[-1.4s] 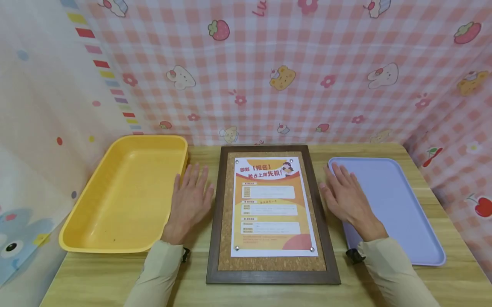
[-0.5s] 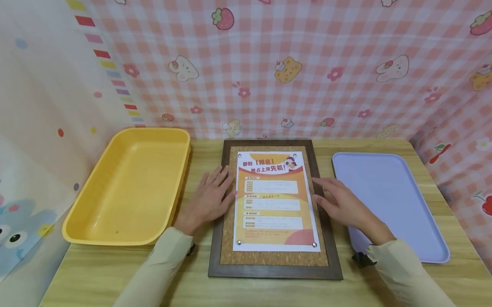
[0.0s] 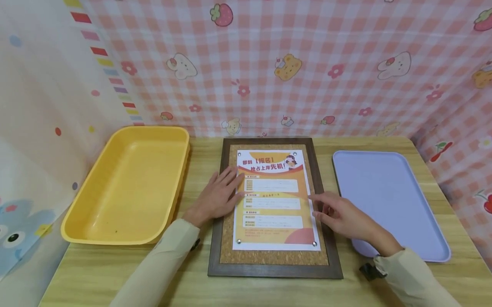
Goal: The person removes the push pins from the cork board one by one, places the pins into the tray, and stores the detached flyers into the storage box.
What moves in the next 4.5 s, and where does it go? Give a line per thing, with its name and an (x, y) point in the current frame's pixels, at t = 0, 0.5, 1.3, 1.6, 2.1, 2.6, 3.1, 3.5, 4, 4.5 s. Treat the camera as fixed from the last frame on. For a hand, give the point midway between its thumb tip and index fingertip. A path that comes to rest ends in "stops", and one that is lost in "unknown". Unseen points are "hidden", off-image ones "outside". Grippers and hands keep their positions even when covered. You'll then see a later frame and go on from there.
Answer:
right hand: (306, 204) (301, 224) (305, 239) (306, 239) (308, 241) stops

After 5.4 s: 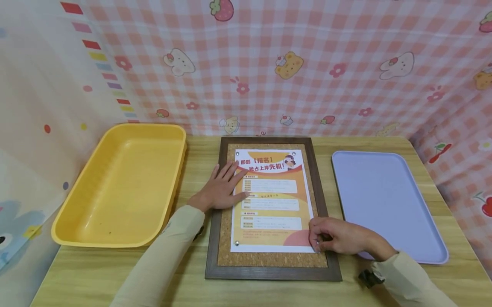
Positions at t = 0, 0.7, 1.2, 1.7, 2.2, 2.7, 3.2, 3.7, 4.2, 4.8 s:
right hand: (309, 244) (310, 234) (309, 232) (309, 230) (310, 226) (312, 219) (323, 205) (340, 187) (344, 173) (346, 166)

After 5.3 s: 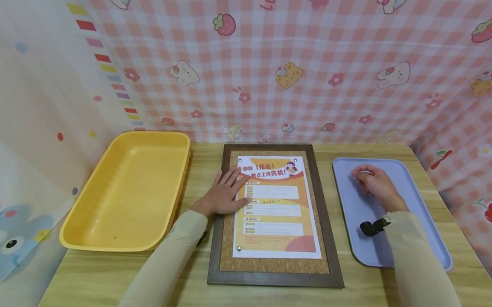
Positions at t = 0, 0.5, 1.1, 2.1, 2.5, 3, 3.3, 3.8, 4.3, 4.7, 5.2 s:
right hand: (348, 172) (346, 174) (344, 174) (344, 169) (327, 163) (305, 158) (298, 158) (293, 158) stops

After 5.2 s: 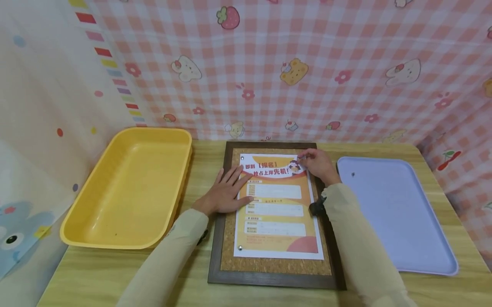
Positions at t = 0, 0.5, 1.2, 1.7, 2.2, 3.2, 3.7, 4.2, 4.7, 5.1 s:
right hand: (295, 158) (296, 159) (296, 159) (296, 158) (297, 159) (297, 159) (297, 159) (298, 158) (298, 158) (306, 157)

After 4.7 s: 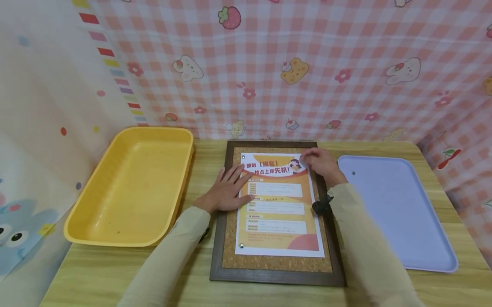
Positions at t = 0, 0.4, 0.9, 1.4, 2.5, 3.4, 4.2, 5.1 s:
right hand: (298, 157) (306, 156) (319, 158) (330, 162) (348, 172) (347, 176) stops

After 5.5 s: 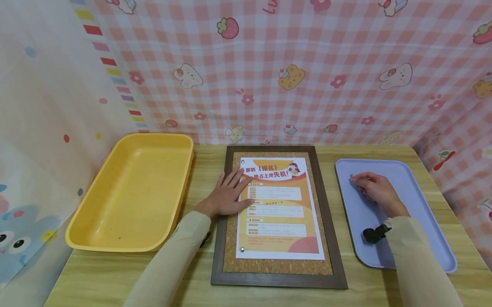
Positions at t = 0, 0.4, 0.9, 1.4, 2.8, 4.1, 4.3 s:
right hand: (346, 179) (346, 178) (343, 175) (322, 175) (264, 213) (243, 240) (241, 242)

